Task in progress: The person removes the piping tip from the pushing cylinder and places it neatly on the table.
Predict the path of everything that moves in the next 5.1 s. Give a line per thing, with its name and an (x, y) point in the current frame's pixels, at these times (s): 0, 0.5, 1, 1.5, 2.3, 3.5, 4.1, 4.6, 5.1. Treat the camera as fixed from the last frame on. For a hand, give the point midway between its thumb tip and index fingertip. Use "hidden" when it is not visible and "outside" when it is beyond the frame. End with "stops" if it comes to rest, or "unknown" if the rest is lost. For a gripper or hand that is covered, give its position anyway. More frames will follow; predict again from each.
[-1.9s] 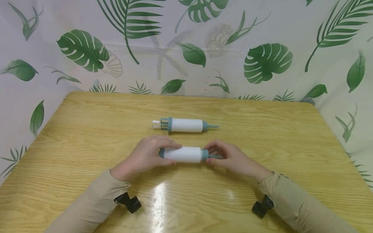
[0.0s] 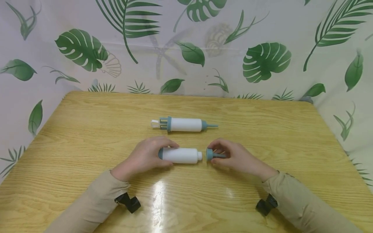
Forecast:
long teal piping tip: (219, 155) (219, 155) (219, 153) (215, 153) (209, 155) (206, 152) (202, 153) stops
teal screw ring: (210, 154) (209, 153) (209, 151) (205, 151) (199, 154) stops
left hand: (183, 153) (183, 152) (186, 150) (190, 148) (200, 151) (199, 152) (199, 152) (200, 150) (200, 153)
right hand: (214, 151) (214, 150) (213, 148) (209, 149) (206, 153) (207, 151) (206, 149) stops

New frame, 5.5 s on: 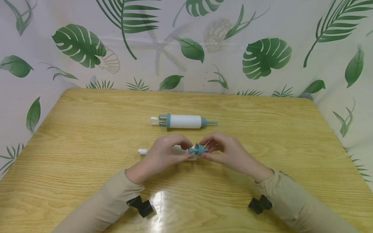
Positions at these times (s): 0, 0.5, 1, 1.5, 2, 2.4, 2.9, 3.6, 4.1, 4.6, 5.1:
long teal piping tip: (194, 150) (196, 150) (199, 151) (204, 151) (213, 152) (215, 153) stops
teal screw ring: (200, 150) (205, 151) (213, 151) (222, 152) (232, 151) (235, 152) (236, 155) stops
left hand: (198, 150) (197, 149) (200, 149) (206, 149) (215, 149) (217, 149) (215, 150) (212, 154) (212, 144) (202, 125) (197, 114)
right hand: (206, 148) (210, 149) (216, 149) (224, 149) (233, 149) (235, 149) (235, 152) (235, 155) (234, 151) (222, 137) (209, 119)

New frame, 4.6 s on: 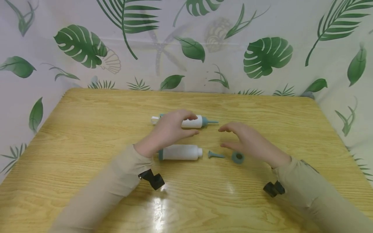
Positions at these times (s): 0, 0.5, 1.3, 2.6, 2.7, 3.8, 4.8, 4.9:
left hand: (203, 125) (198, 114) (194, 118) stops
right hand: (223, 136) (210, 118) stops

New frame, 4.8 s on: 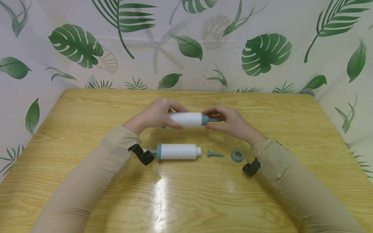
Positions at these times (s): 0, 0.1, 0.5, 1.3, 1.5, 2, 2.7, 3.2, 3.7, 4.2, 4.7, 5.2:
white piping cylinder with plunger: (184, 119) (184, 119) (183, 120) (183, 120) (183, 120) (183, 121) (183, 121) (182, 121) (181, 120) (178, 122) stops

